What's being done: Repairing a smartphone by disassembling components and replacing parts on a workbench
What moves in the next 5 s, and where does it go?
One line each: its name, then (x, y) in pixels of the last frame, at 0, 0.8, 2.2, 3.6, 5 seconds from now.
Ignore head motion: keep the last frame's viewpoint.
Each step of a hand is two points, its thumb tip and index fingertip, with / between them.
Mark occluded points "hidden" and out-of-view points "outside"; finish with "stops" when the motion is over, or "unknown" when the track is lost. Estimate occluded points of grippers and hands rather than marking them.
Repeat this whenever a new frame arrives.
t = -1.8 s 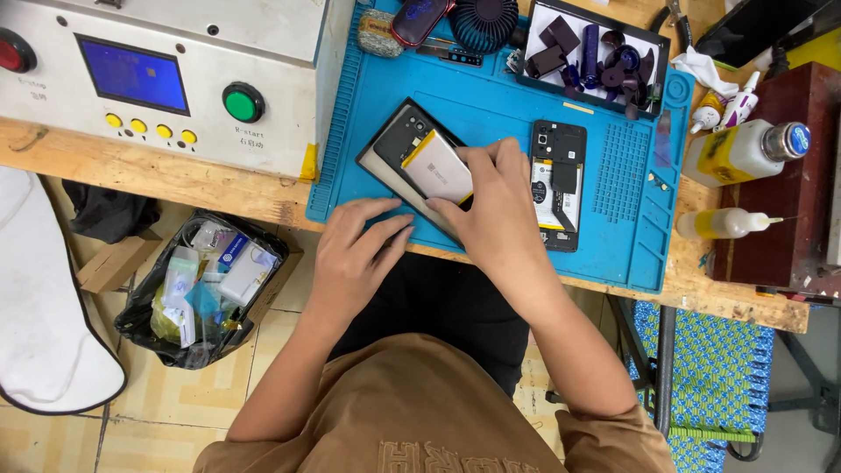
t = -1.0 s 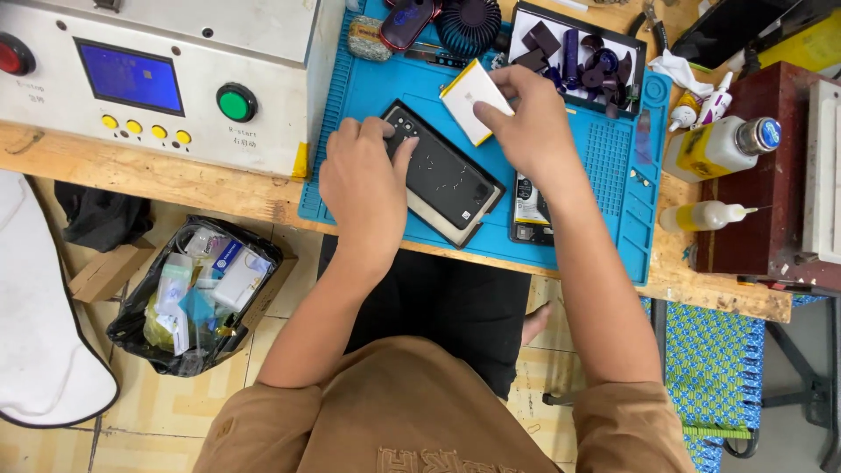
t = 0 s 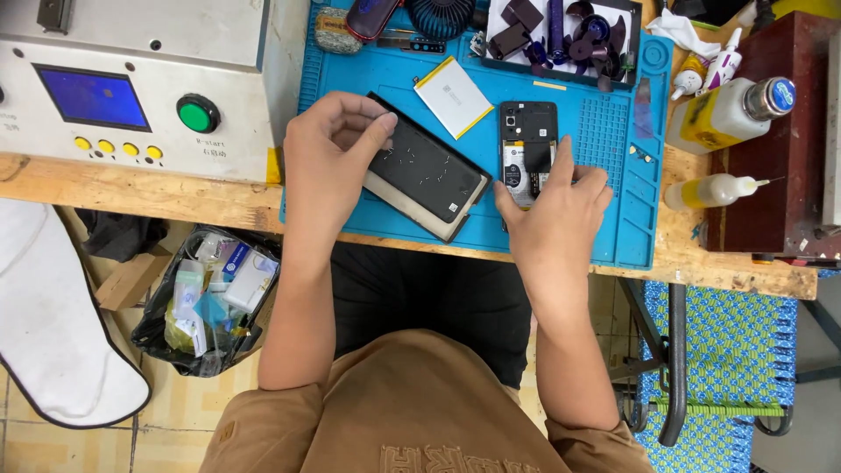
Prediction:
black Oppo phone with open back: (528, 160) (552, 184) (552, 206) (568, 209) (546, 239)
left hand: (392, 117)/(387, 117) (488, 164)/(486, 151) (498, 181)/(496, 168) (471, 167)/(513, 129) (493, 208)/(507, 168)
right hand: (499, 186)/(571, 138) (607, 198)/(542, 202) (594, 218)/(522, 206) (613, 218)/(533, 216) (592, 241)/(516, 235)

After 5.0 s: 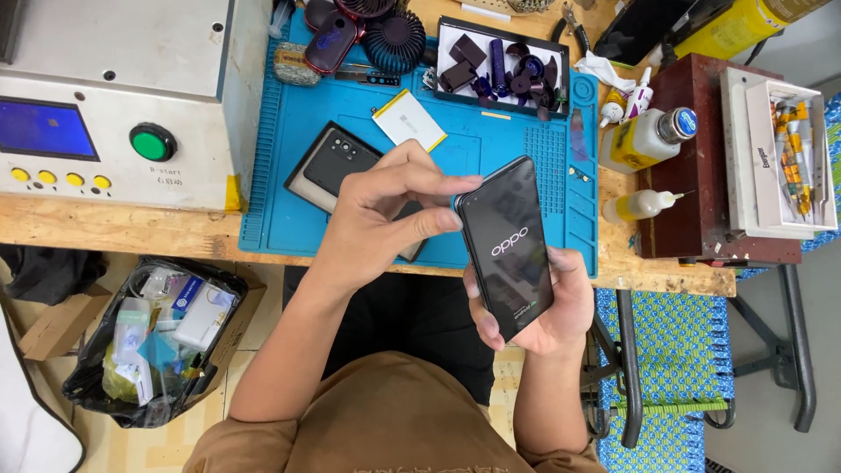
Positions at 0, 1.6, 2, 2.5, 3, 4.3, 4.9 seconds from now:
white battery with yellow edges: (409, 122) (409, 122) (409, 122) (409, 122) (409, 122) (418, 123) (408, 98)
black Oppo phone with open back: (506, 247) (495, 184) stops
left hand: (457, 219)/(468, 182) (551, 326)/(588, 304) (532, 362)/(570, 344) (510, 377)/(555, 367) (583, 398)/(634, 407) (424, 160)/(401, 93) (434, 113)/(382, 78)
right hand: (547, 248)/(479, 246) (821, 143)/(812, 137) (786, 149)/(790, 150) (785, 140)/(795, 152) unknown

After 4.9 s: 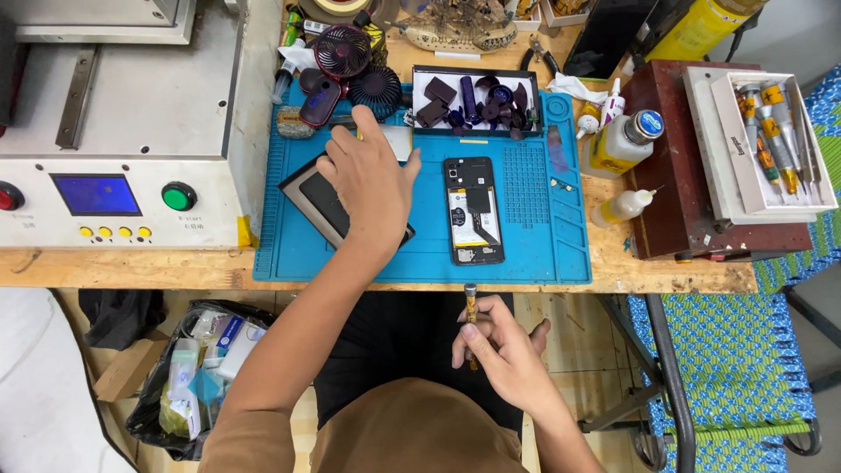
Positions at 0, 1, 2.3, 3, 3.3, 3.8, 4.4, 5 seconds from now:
flat tray with black phone back cover: (331, 208) (387, 230) (410, 227) (400, 229) stops
orange precision screwdriver: (472, 323) (506, 304) (427, 159) (530, 119) (518, 128) stops
left hand: (418, 152)/(363, 129) (414, 292)/(423, 290) (397, 286)/(404, 287) (481, 172)/(457, 131) (469, 175)/(450, 147) (463, 165)/(448, 150) (456, 161)/(453, 151) (456, 163)/(452, 157)
right hand: (468, 328)/(464, 326) (491, 321)/(506, 274) (421, 180)/(435, 123) (515, 128)/(580, 93) (501, 136)/(576, 97) (495, 140)/(574, 99) stops

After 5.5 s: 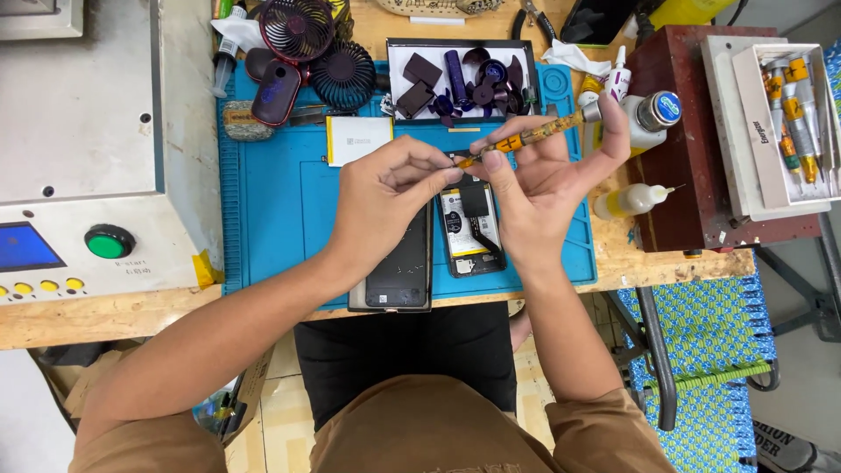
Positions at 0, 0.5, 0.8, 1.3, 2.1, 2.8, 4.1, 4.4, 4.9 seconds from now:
orange precision screwdriver: (524, 138) (511, 149) (503, 151) (492, 155) (494, 154) (493, 152) (500, 146) (536, 193) (541, 202)
left hand: (459, 177)/(450, 168) (385, 159)/(373, 143) (380, 200)/(375, 186) (371, 215)/(374, 205) (385, 213)/(385, 207) (403, 196)/(404, 189) (455, 196)/(439, 181) (469, 224)/(451, 206) (472, 238)/(450, 220)
right hand: (490, 148)/(591, 104) (491, 163)/(539, 123) (484, 168)/(526, 129) (479, 172)/(518, 120) (483, 166)/(510, 124) (479, 169)/(504, 125) (478, 168)/(533, 111) (515, 208)/(598, 162) (512, 216)/(607, 176)

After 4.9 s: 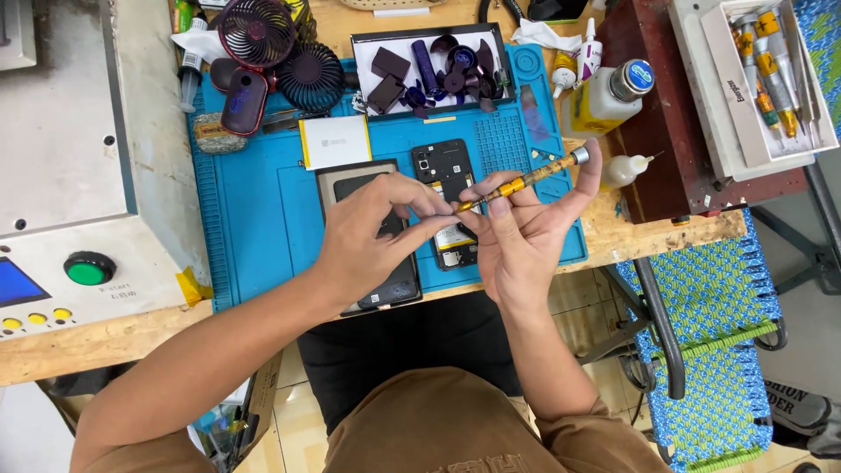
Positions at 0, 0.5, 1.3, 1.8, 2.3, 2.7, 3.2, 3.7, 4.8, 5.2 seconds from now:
orange precision screwdriver: (522, 183) (528, 188) (510, 131) (503, 135) (499, 135) (496, 138) (494, 138) (542, 162) (522, 212) (529, 163)
left hand: (455, 225)/(430, 209) (453, 223)/(433, 212) (401, 147)/(392, 144) (380, 141)/(378, 119) (359, 180)/(361, 170) (347, 193)/(350, 188) (351, 170)/(343, 187) (458, 228)/(454, 193) (451, 222)/(450, 210) (448, 219)/(439, 174)
right hand: (493, 199)/(585, 149) (496, 198)/(600, 160) (491, 150)/(543, 98) (483, 154)/(527, 103) (482, 156)/(519, 110) (481, 158)/(513, 113) (481, 157)/(511, 112) (507, 170)/(602, 111) (484, 209)/(573, 214) (492, 167)/(576, 139)

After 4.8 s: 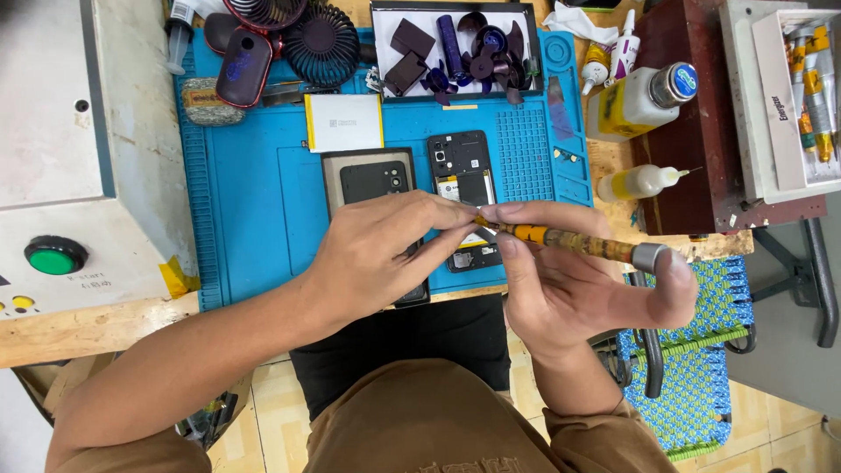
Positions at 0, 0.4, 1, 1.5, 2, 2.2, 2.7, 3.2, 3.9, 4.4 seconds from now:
orange precision screwdriver: (568, 240) (572, 179) (539, 119) (530, 121) (516, 136) stops
left hand: (472, 233)/(472, 220) (465, 225)/(460, 176) (352, 139)/(356, 90) (363, 162)/(355, 135) (361, 203)/(357, 199) (362, 208)/(356, 204) (375, 198)/(374, 198) (422, 186)/(422, 168) (425, 177)/(433, 161) (427, 177)/(429, 155)
right hand: (514, 225)/(648, 262) (521, 174)/(643, 164) (508, 141)/(573, 92) (501, 143)/(558, 93) (507, 149)/(548, 120) (515, 143)/(551, 117) (514, 142)/(542, 109) (508, 147)/(541, 102) (489, 153)/(532, 106) (494, 150)/(533, 104)

